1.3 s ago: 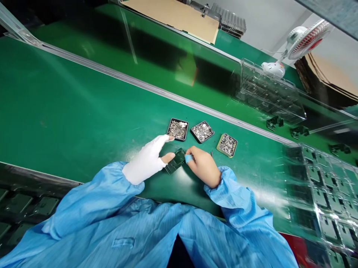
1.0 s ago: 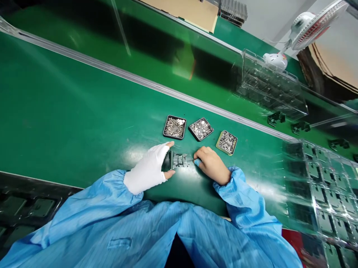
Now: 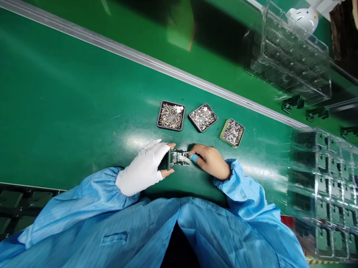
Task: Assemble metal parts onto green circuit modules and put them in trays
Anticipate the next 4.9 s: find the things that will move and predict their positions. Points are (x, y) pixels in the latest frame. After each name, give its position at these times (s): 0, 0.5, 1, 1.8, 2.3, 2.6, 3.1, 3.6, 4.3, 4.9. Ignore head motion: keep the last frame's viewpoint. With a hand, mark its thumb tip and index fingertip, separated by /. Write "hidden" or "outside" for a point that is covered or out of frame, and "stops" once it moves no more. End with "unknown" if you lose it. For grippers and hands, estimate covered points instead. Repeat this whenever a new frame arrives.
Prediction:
green circuit module: (178, 158) (178, 158) (178, 157) (174, 170) (172, 174) (171, 173) (172, 176) (170, 175) (171, 178) (165, 170)
thin L-shaped metal hex key: (191, 155) (191, 154) (191, 153) (204, 143) stops
left hand: (171, 165)/(175, 146) (171, 166)/(175, 146) (171, 166)/(175, 146) (175, 175)/(178, 156) (175, 176)/(178, 162) (175, 176)/(176, 161) (175, 179)/(173, 164) (174, 178)/(173, 165) (174, 182)/(171, 165) (162, 187)/(158, 152)
right hand: (195, 156)/(189, 157) (197, 159)/(190, 159) (198, 158)/(191, 159) (181, 169)/(175, 158) (186, 171)/(175, 170) (186, 169)/(176, 165) (180, 171)/(175, 166) (187, 174)/(175, 171) (181, 175)/(175, 167) (200, 147)/(192, 146)

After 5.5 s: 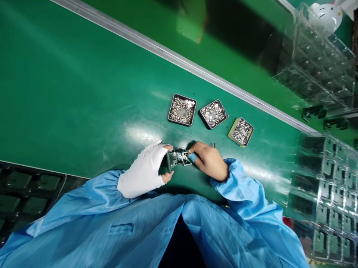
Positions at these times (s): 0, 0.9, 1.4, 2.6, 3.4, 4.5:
green circuit module: (177, 159) (177, 158) (176, 158) (188, 163) stops
thin L-shaped metal hex key: (201, 150) (192, 152) (202, 152) (221, 155) stops
left hand: (168, 168)/(172, 149) (168, 167)/(173, 148) (168, 167)/(173, 148) (178, 163)/(185, 142) (189, 153)/(181, 159) (187, 149)/(188, 144)
right hand: (192, 155)/(189, 156) (197, 156)/(190, 157) (196, 159)/(189, 158) (247, 136)/(241, 136) (194, 158)/(186, 153) (191, 150)/(190, 146)

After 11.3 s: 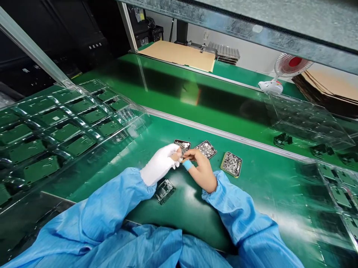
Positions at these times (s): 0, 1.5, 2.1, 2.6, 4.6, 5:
green circuit module: (164, 191) (161, 190) (170, 190) (172, 190) (174, 180) (174, 180)
left hand: (183, 153)/(180, 156) (161, 197)/(168, 173) (174, 195)/(174, 180) (172, 196)/(174, 181) (163, 189)/(168, 183) (169, 195)/(166, 197)
right hand: (185, 161)/(183, 158) (185, 175)/(184, 177) (178, 186)/(176, 189) (179, 184)/(177, 187) (169, 192)/(167, 191) (173, 199)/(173, 199)

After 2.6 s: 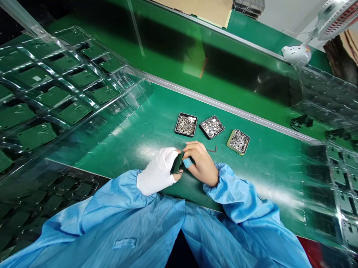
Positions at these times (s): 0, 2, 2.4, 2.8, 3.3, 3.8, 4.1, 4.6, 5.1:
green circuit module: (178, 163) (182, 154) (182, 154) (178, 156) (179, 159) (177, 165) (178, 162) (181, 155) (182, 156)
left hand: (178, 168)/(180, 154) (169, 162)/(174, 156) (176, 167)/(173, 168) (180, 161)/(180, 145) (177, 163)/(179, 149) (177, 155)/(176, 157) (178, 152)/(180, 148) (174, 163)/(177, 146) (172, 165)/(177, 146)
right hand: (185, 158)/(184, 160) (176, 165)/(173, 164) (180, 171)/(181, 171) (188, 153)/(188, 155) (189, 152)/(186, 155) (189, 160)/(180, 158) (190, 156)/(184, 155) (205, 150)/(199, 149) (199, 158)/(192, 157)

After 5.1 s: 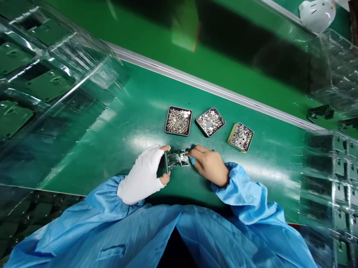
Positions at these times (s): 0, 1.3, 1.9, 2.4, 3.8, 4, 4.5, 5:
green circuit module: (176, 159) (178, 169) (179, 170) (180, 169) (181, 172) stops
thin L-shaped metal hex key: (199, 152) (208, 158) stops
left hand: (165, 170)/(169, 148) (175, 174)/(179, 155) (174, 173)/(178, 154) (175, 174)/(178, 154) (183, 160)/(182, 158) (199, 157)/(190, 163) (187, 152)/(181, 157) (178, 160)/(183, 147)
right hand: (196, 159)/(188, 158) (250, 140)/(241, 132) (253, 137)/(247, 135) (250, 140)/(245, 132) (222, 154)/(215, 153) (200, 168)/(193, 162) (237, 140)/(231, 137) (192, 159)/(190, 161)

